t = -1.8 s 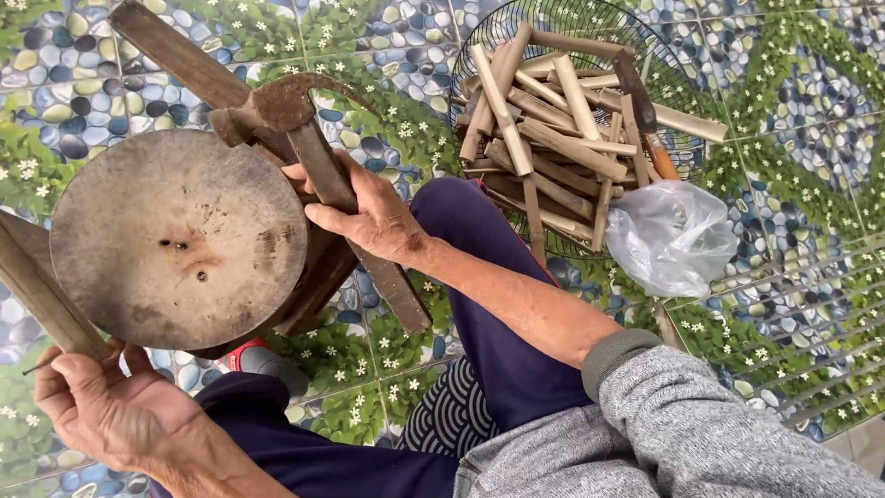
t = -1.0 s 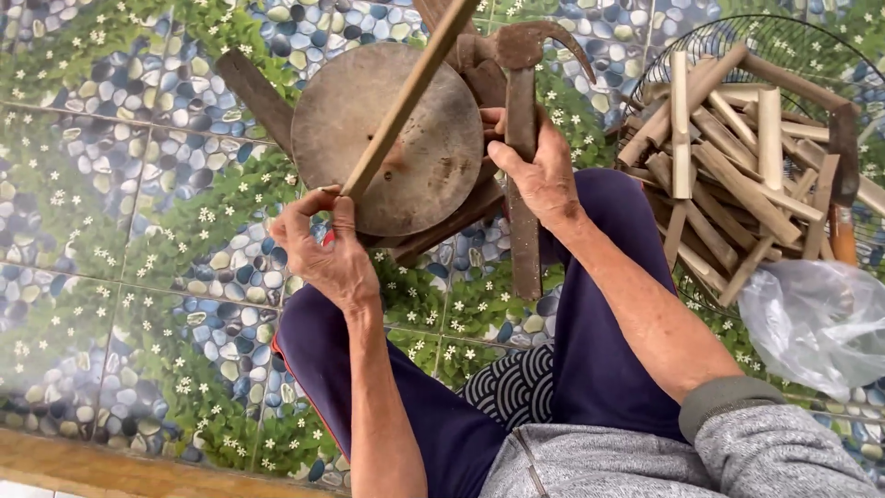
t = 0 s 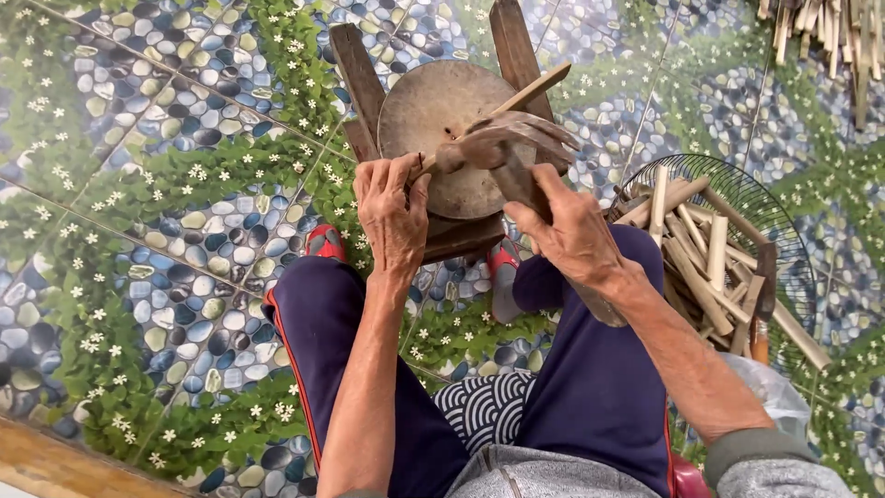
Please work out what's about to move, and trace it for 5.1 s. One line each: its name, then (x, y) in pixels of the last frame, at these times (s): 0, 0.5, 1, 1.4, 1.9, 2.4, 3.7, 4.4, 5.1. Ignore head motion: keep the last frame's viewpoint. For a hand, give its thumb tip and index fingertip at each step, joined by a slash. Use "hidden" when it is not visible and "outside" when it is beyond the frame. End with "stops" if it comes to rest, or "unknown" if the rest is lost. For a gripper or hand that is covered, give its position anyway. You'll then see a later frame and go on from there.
rusty claw hammer with wooden handle: (523, 191) (492, 145) (490, 157) (492, 153) (496, 138) (492, 152) (497, 140) (510, 137) (506, 149)
right hand: (513, 200)/(517, 191) (479, 173)/(493, 142) (483, 184)/(491, 156) (488, 178)/(493, 153) (487, 168)/(484, 134) (488, 182)/(490, 148) (494, 165)/(500, 143) (484, 154)/(490, 113) (491, 179)/(495, 143)

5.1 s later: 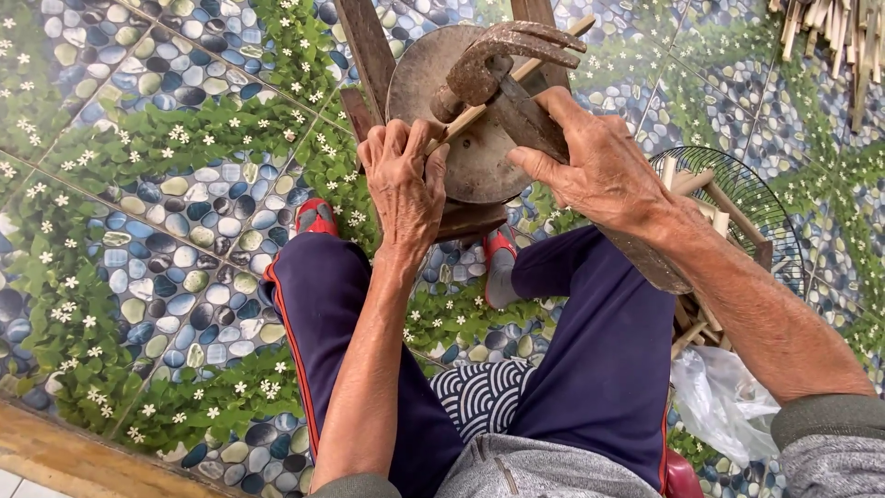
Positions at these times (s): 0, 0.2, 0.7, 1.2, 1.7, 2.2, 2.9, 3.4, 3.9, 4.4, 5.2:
rusty claw hammer with wooden handle: (534, 127) (537, 132) (551, 121) (545, 158) (540, 234) (526, 200) (562, 185) (540, 86) (540, 108) stops
long thin bamboo strip: (507, 86) (507, 86) (509, 108) (489, 177) (495, 236) (474, 180) (367, 167) (352, 174) (356, 176) (352, 173) (351, 171)
left hand: (439, 143)/(436, 142) (441, 144)/(437, 141) (439, 139)/(440, 130) (429, 139)/(429, 134) (448, 149)/(433, 103) (485, 163)/(466, 114) (421, 146)/(433, 124) (390, 160)/(425, 135) (424, 149)/(423, 147) (450, 145)/(435, 132) (466, 133)/(454, 135)
right hand: (516, 160)/(521, 120) (519, 160)/(533, 126) (526, 140)/(537, 114) (526, 175)/(540, 139) (506, 250)/(515, 218) (480, 205)/(509, 182) (526, 174)/(538, 160) (509, 84)/(523, 37) (514, 97)/(513, 79) (471, 125)/(472, 125) (473, 112)/(476, 117)

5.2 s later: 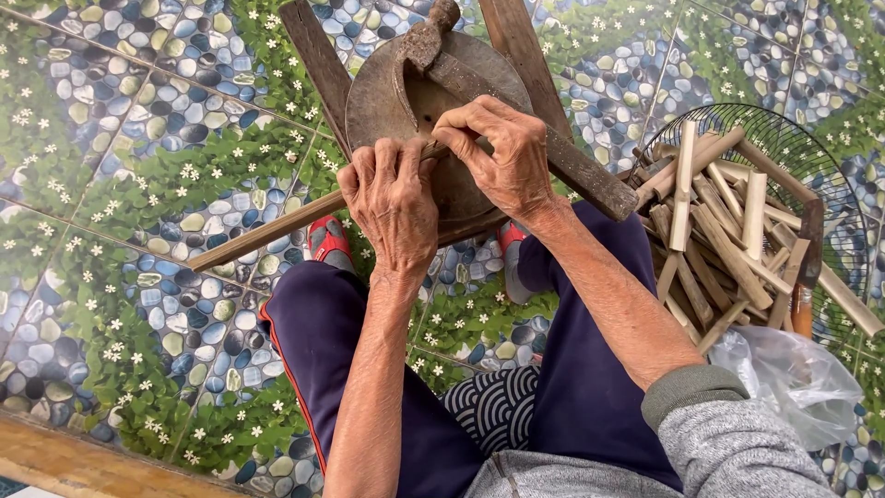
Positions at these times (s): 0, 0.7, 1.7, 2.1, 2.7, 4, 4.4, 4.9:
rusty claw hammer with wooden handle: (505, 113) (505, 113) (505, 113) (505, 110) (546, 188) (541, 161) (519, 178) (545, 145)
left hand: (433, 148)/(421, 152) (417, 149)/(424, 138) (438, 148)/(425, 155) (447, 150)/(433, 160) (451, 169)/(434, 180) (439, 170)/(435, 180) (443, 168)/(434, 184) (448, 172)/(434, 182)
right hand: (435, 127)/(440, 131) (432, 118)/(440, 127) (429, 138)/(439, 138) (469, 126)/(495, 83) (526, 182)/(517, 200) (530, 176)/(531, 147) (515, 196)/(515, 183) (528, 156)/(543, 136)

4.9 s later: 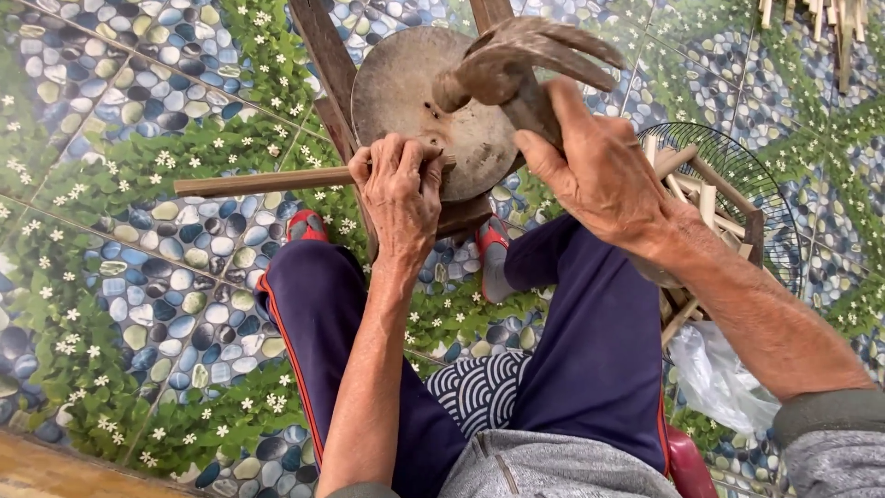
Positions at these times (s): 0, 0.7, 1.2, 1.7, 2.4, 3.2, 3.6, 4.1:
rusty claw hammer with wooden handle: (539, 122) (538, 123) (517, 146) (538, 128) (521, 163) (521, 166) (512, 142) (508, 146)
long thin bamboo strip: (314, 177) (315, 181) (316, 178) (317, 179) (322, 180) (319, 188) (325, 199) (329, 204)
left hand: (445, 153)/(433, 160) (434, 150)/(430, 164) (443, 152)/(432, 163) (447, 154)/(434, 163) (448, 162)/(429, 168) (408, 178)/(391, 175) (414, 175)/(392, 173) (389, 188)/(369, 188)
right hand: (523, 132)/(536, 118) (517, 146)/(527, 112) (505, 157)/(512, 147) (516, 146)/(529, 137) (507, 176)/(516, 166) (509, 180)/(516, 168) (499, 153)/(504, 139) (494, 157)/(499, 134)

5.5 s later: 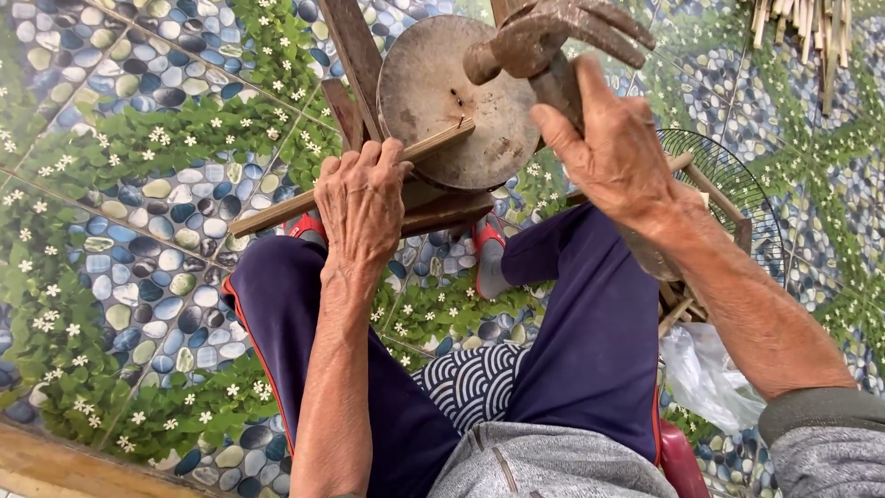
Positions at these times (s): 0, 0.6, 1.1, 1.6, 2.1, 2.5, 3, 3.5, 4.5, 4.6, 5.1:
rusty claw hammer with wooden handle: (564, 104) (544, 112) (557, 97) (571, 94) (540, 114) (533, 120) (556, 97) (573, 81) (571, 73) (538, 111) (577, 131)
left hand: (406, 161)/(392, 164) (410, 165)/(395, 165) (407, 158)/(397, 165) (409, 156)/(398, 167) (413, 155)/(400, 160) (413, 157)/(400, 161) (416, 152)/(403, 163) (413, 152)/(403, 154) (415, 151)/(404, 159) (419, 148)/(404, 155) (408, 157)/(396, 151)
right hand: (539, 116)/(556, 90) (525, 129)/(528, 91) (536, 111)/(547, 87) (550, 100)/(556, 78) (518, 129)/(538, 114) (514, 136)/(523, 108) (536, 117)/(551, 94) (551, 95)/(567, 74) (539, 80)/(560, 37) (518, 129)/(540, 112) (542, 98)/(547, 116)

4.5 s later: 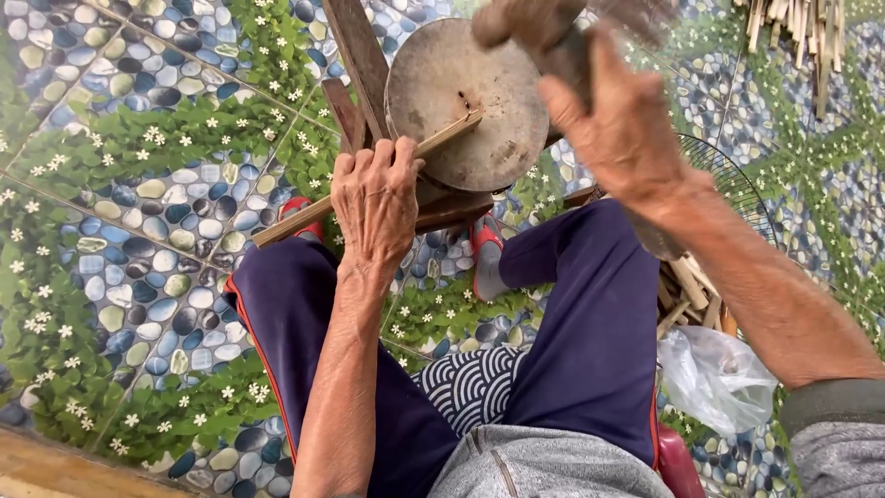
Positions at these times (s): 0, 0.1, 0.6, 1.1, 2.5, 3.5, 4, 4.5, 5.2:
rusty claw hammer with wooden handle: (574, 76) (539, 113) (579, 134) (546, 135) (598, 75) (574, 148) (615, 90) (576, 107) (590, 125)
left hand: (415, 153)/(404, 161) (419, 150)/(404, 157) (408, 159)/(396, 153) (416, 166)/(404, 157) (420, 163)/(413, 167) (430, 170)/(413, 170) (434, 166)/(414, 167) stops
right hand: (542, 83)/(563, 39) (519, 131)/(541, 115) (544, 100)/(548, 119) (529, 138)/(543, 137) (565, 78)/(587, 49) (542, 138)/(558, 155) (576, 94)/(590, 74) (554, 102)/(557, 78) (554, 129)/(560, 115)

